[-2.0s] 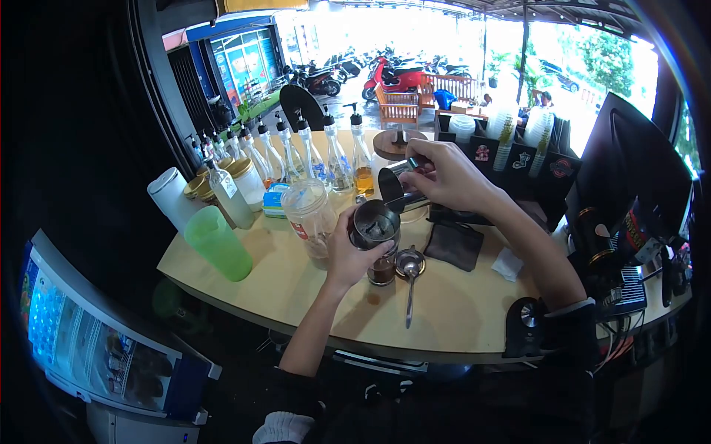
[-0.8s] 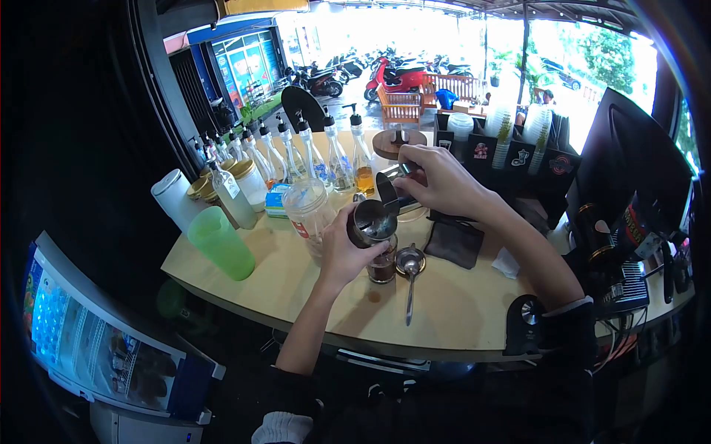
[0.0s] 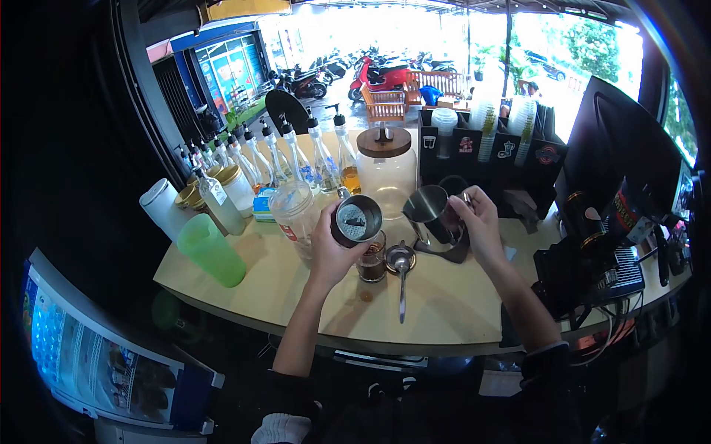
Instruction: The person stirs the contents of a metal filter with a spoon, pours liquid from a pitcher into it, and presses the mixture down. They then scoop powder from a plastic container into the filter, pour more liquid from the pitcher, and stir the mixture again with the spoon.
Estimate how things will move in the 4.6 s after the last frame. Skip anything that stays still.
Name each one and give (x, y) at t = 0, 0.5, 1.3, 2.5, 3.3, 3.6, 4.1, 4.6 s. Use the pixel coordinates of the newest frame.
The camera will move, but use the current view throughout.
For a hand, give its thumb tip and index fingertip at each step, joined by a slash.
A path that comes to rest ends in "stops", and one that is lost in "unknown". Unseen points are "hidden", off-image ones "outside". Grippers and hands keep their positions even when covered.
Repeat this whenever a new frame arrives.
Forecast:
metal coffee filter cup: (357, 221) (358, 221) (359, 228) (349, 235) stops
steel pitcher with handle: (433, 214) (444, 266) (439, 267) stops
clear plastic powder container with red label: (295, 219) (295, 219) (295, 219) (311, 232) (322, 236) (322, 236) (320, 233) (314, 233)
white plastic spoon: hidden hidden hidden hidden hidden hidden (311, 229) (317, 208)
left hand: (372, 237)/(344, 200) (373, 235)/(344, 200) (374, 240)/(349, 203) (325, 259)/(294, 228) (329, 265)/(295, 228) (329, 265)/(296, 228) (331, 265)/(297, 230) (333, 267)/(300, 232)
right hand: (452, 192)/(459, 201) (465, 250)/(469, 260) (464, 260)/(465, 269) (292, 219)/(290, 214) (319, 243)/(319, 239) (321, 239)/(318, 237) (320, 221)/(318, 220) (351, 203)/(348, 202)

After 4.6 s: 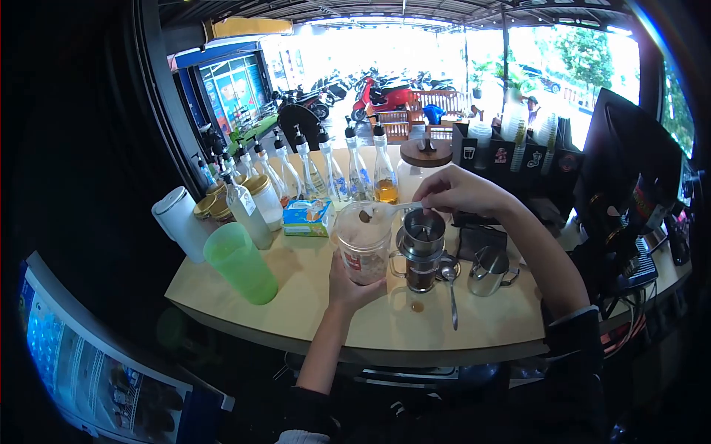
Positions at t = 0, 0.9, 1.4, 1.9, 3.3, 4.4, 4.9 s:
white plastic spoon: (387, 211) (451, 211) (450, 212) (444, 227) hidden hidden hidden
left hand: (385, 277)/(350, 242) (384, 274)/(350, 242) (382, 274)/(348, 242) (383, 273)/(349, 241) (377, 272)/(337, 235) (439, 252)/(399, 213) (441, 250)/(414, 221)
right hand: (425, 204)/(418, 205) (479, 216)/(470, 209) (479, 217)/(472, 210) (476, 244)/(467, 231) (475, 225)/(475, 211) (508, 264)/(505, 275) (503, 270)/(500, 280)

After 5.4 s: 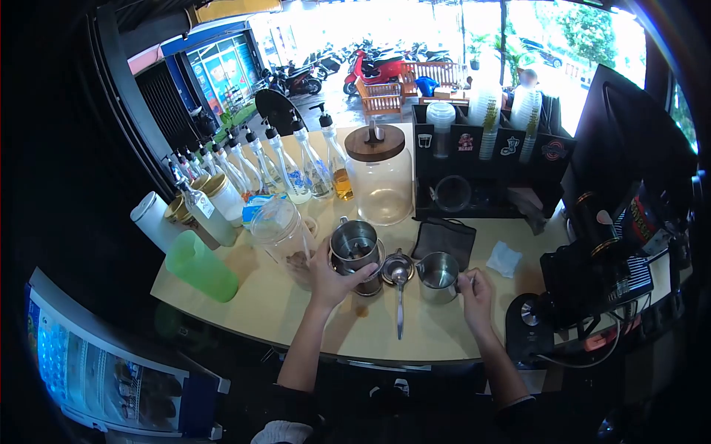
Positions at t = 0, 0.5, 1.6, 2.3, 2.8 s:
steel pitcher with handle: (439, 277) (398, 226) (332, 208) (339, 207) (329, 204)
right hand: (460, 274)/(460, 283) (427, 206)/(441, 211) (358, 202)/(378, 187) (363, 197)/(384, 184) (352, 193)/(370, 181)

